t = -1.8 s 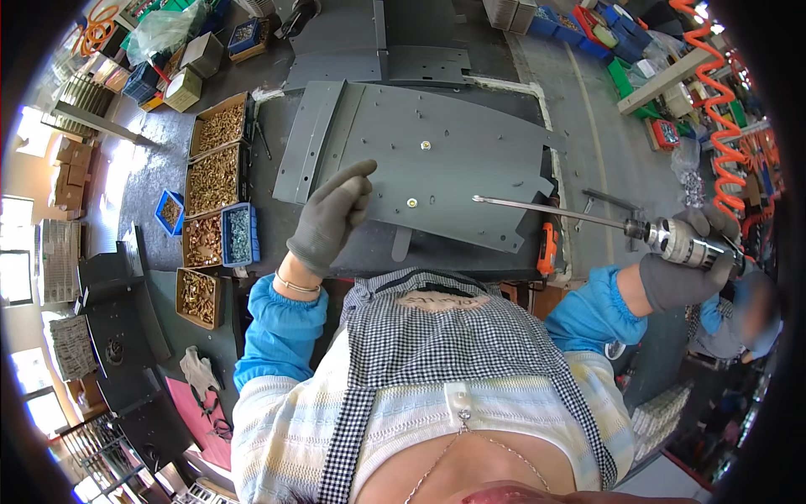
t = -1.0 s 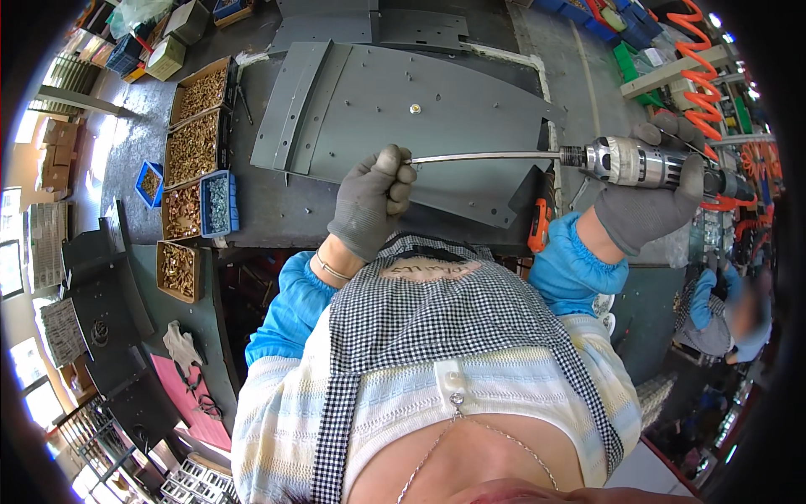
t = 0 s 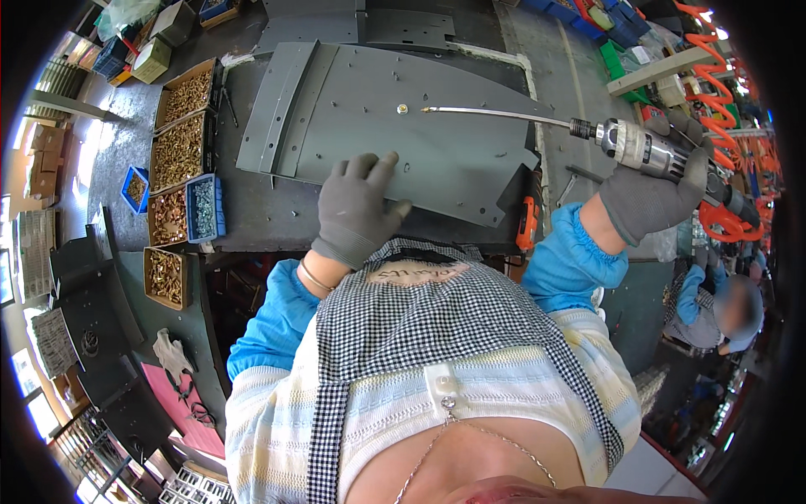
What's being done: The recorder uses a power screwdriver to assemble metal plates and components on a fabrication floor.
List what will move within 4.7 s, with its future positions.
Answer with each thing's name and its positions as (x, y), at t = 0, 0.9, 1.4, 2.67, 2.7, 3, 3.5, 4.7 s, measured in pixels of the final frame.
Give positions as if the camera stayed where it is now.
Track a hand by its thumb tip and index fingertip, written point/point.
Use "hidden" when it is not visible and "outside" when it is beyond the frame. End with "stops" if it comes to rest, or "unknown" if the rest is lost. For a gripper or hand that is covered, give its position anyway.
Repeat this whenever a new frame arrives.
silver pneumatic screwdriver: (633, 146) (600, 90) (637, 113) (657, 223) (657, 222) (643, 191) (648, 194) (651, 267)
black tapered punch: hidden hidden hidden (242, 116) (231, 114) (224, 144) (196, 103) (360, 140)
brass screw: (426, 110) (421, 97) (429, 90) (451, 128) (451, 125) (428, 128) (450, 120) (469, 151)
left hand: (400, 207)/(393, 156) (406, 199)/(408, 171) (279, 172)/(274, 160) (225, 105)/(222, 106) (216, 101)/(212, 103) (211, 133)/(210, 126) (152, 118)/(169, 115) (350, 136)/(355, 130)
right hand: (699, 159)/(696, 131) (661, 80)/(653, 50) (708, 124)/(688, 85) (719, 252)/(727, 215) (719, 250)/(727, 215) (707, 208)/(709, 175) (713, 220)/(711, 182) (704, 309)/(713, 276)

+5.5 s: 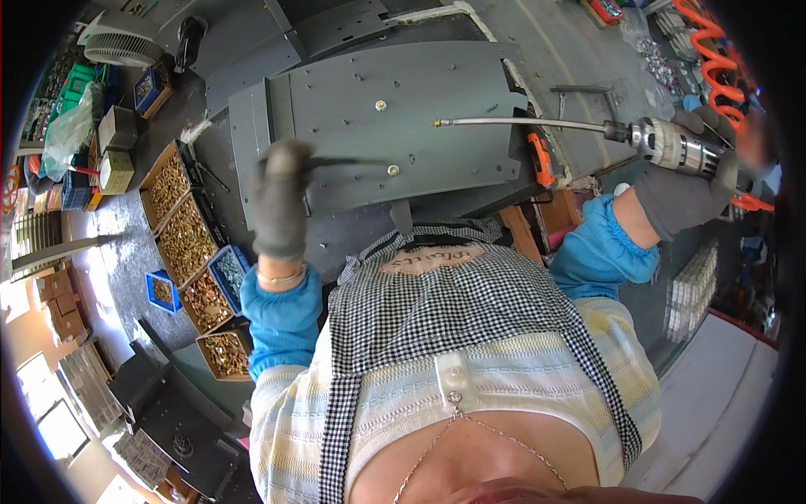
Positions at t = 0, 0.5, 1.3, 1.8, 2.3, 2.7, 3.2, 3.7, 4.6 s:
silver pneumatic screwdriver: (667, 144) (588, 83) (617, 103) (572, 142) (492, 141) (464, 130) (469, 140) (650, 97) (582, 61)
black tapered punch: (330, 161) hidden hidden hidden hidden hidden hidden hidden (359, 213)
brass screw: (437, 122) (390, 135) (430, 153) (420, 155) stops
left hand: (289, 152)/(304, 150) (370, 227)/(355, 213) (431, 192)/(421, 169) (437, 189)/(428, 168) (440, 188)/(430, 166) (437, 186)/(426, 162) (437, 184)/(425, 155) (342, 233)/(333, 220) (320, 148)/(346, 131)
right hand: (732, 171)/(721, 128) (627, 65)/(608, 50) (685, 89)/(669, 53) (670, 121)/(676, 26) (545, 106)/outside (496, 87)/outside (493, 84)/outside unknown

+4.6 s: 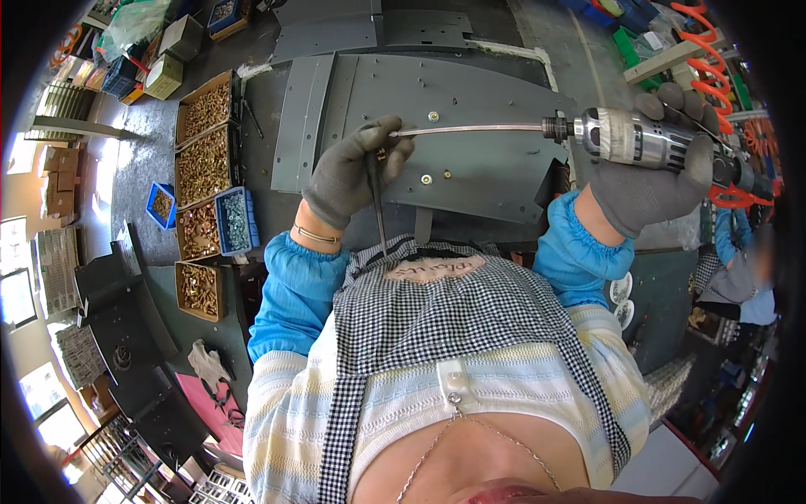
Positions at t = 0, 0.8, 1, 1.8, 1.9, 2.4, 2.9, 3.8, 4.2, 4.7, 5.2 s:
silver pneumatic screwdriver: (626, 137) (638, 154) (638, 154) (631, 149) (632, 149) (667, 171) (636, 150) (632, 153) (628, 146) (628, 152) (620, 128)
black tapered punch: (377, 202) (387, 193) (380, 181) (396, 147) (395, 144) (368, 76) (427, 70) hidden hidden hidden (453, 62)
brass screw: (393, 134) (407, 129) (402, 127) (409, 151) (407, 147) (498, 107) (494, 98) hidden hidden hidden (493, 72)
left hand: (365, 129)/(394, 124) (388, 124)/(406, 121) (387, 126)/(403, 119) (398, 164)/(404, 129) (400, 161)/(407, 124) (316, 17)/(328, 14) (394, 23)/(399, 26) (483, 81)/(475, 72) (527, 89)/(524, 77) (530, 96)/(527, 87) (478, 29)/(477, 23)
right hand: (701, 150)/(701, 110) (707, 173)/(703, 125) (706, 175)/(705, 130) (690, 146)/(676, 116) (688, 144)/(675, 117) (725, 192)/(728, 155) (684, 152)/(708, 129) (681, 156)/(690, 137) (692, 176)/(714, 130) (714, 203)/(715, 137) (694, 170)/(713, 118)

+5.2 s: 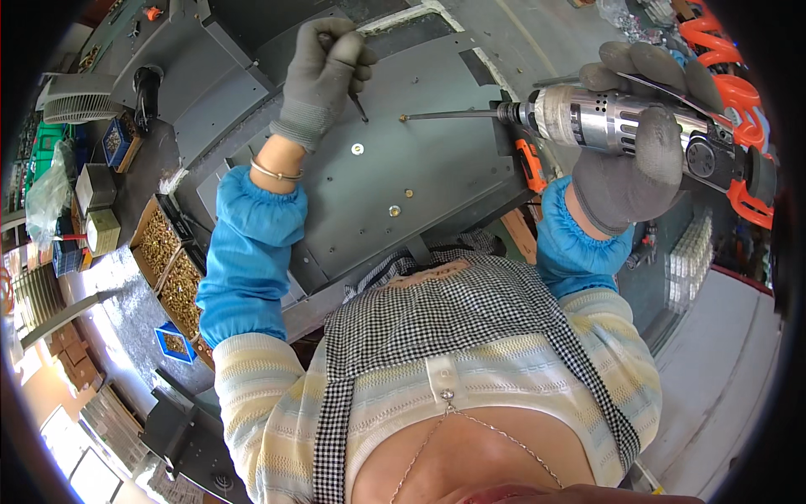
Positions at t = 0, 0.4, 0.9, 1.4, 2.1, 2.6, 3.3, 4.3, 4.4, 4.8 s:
silver pneumatic screwdriver: (582, 120) (588, 112) (580, 95) (540, 74) (330, 28) (345, 21) (311, 23) (289, 128) (417, 38) (594, 158)
grey metal plate assembly: (368, 170) (368, 170) (368, 170) (368, 170) (344, 180) (328, 208) (328, 208) (346, 201) stops
black tapered punch: (351, 91) (368, 102) (345, 90) (259, 116) (267, 147) (150, 165) (246, 296) (265, 227) stops
brass screw: (404, 117) (397, 117) (389, 117) (370, 113) (365, 117) (361, 114) (357, 118) stops
left hand: (356, 40)/(351, 31) (396, 109)/(385, 95) (335, 25)/(339, 28) (263, 124)/(252, 119) (285, 135)/(272, 135) (164, 162)/(168, 162) (208, 262)/(217, 261) (274, 224)/(262, 236) stops
right hand: (686, 161)/(693, 67) (670, 129)/(671, 61) (670, 112)/(672, 47) (638, 77)/outside outside outside outside unknown

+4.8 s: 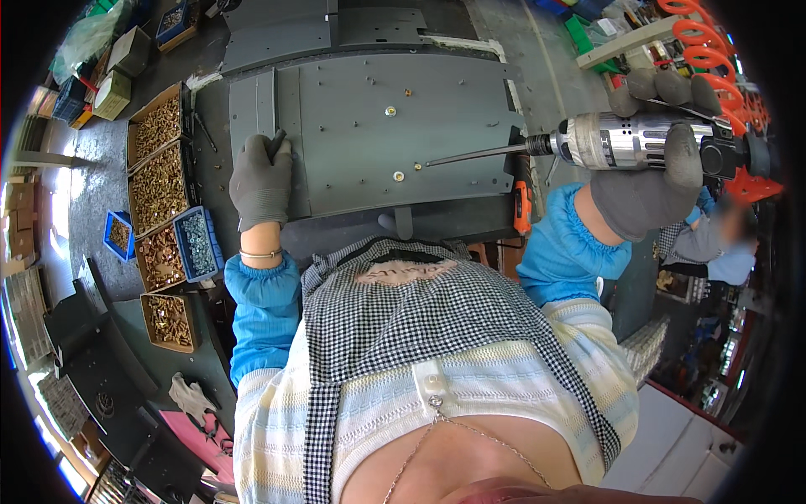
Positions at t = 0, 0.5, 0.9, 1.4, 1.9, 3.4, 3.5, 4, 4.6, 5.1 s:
silver pneumatic screwdriver: (604, 141) (586, 152) (586, 149) (584, 146) (584, 146) (519, 147) (515, 148) (556, 126) (670, 153) (673, 230)
grey metal plate assembly: (375, 136) (379, 138) (378, 137) (374, 138) (373, 137) (367, 134) (367, 134) (367, 134) (390, 120) (391, 107)
black tapered punch: (275, 144) (276, 143) (275, 143) (277, 144) (276, 144) (214, 160) (217, 159) hidden hidden hidden
left hand: (285, 143)/(269, 151) (285, 142)/(269, 149) (285, 142)/(269, 150) (289, 142)/(270, 149) (287, 143)/(270, 148) (211, 134)/(212, 128) (213, 138)/(213, 132) (302, 162)/(289, 115) (385, 177)/(402, 159) (388, 47)/(393, 27)
right hand: (677, 137)/(681, 84) (643, 139)/(673, 98) (645, 142)/(660, 90) (647, 132)/(669, 86) (650, 128)/(659, 86) (578, 122)/(576, 49) (567, 128)/(581, 47) (604, 105)/(618, 30) (736, 180)/(736, 138) (706, 256)/(710, 229)

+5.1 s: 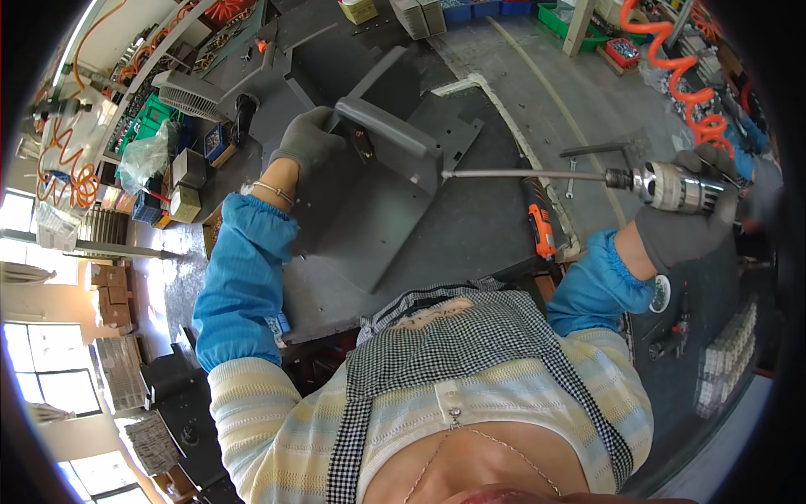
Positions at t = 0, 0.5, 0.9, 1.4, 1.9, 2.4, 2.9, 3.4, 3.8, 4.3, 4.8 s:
silver pneumatic screwdriver: (674, 189) (562, 167) (533, 160) (510, 161) (508, 165) (505, 155) (501, 153) (532, 150) (551, 154) (548, 155) (575, 154)
grey metal plate assembly: (371, 183) (377, 203) (376, 201) (383, 206) (382, 207) (381, 207) (376, 208) (386, 192) stops
small metal socket tool: hidden hidden hidden hidden hidden hidden hidden hidden hidden (286, 158) (357, 139)
left hand: (340, 140)/(341, 121) (340, 153)/(337, 138) (340, 152)/(343, 145) (351, 147)/(352, 149) (350, 150)/(351, 150) (350, 152)/(352, 148) (340, 142)/(350, 146) (279, 227)/(275, 226) (271, 217)/(261, 217) (277, 175)/(282, 162) (348, 147)/(360, 136)
right hand: (731, 200)/(720, 158) (604, 149)/(598, 136) (575, 146)/(576, 139) (551, 151)/(559, 154) (552, 159)/(553, 153) (547, 145)/(545, 134) (540, 143)/(541, 131) (567, 142)/(553, 127) (583, 146)/(568, 129) (581, 147)/(567, 133) (602, 136)/(583, 123)

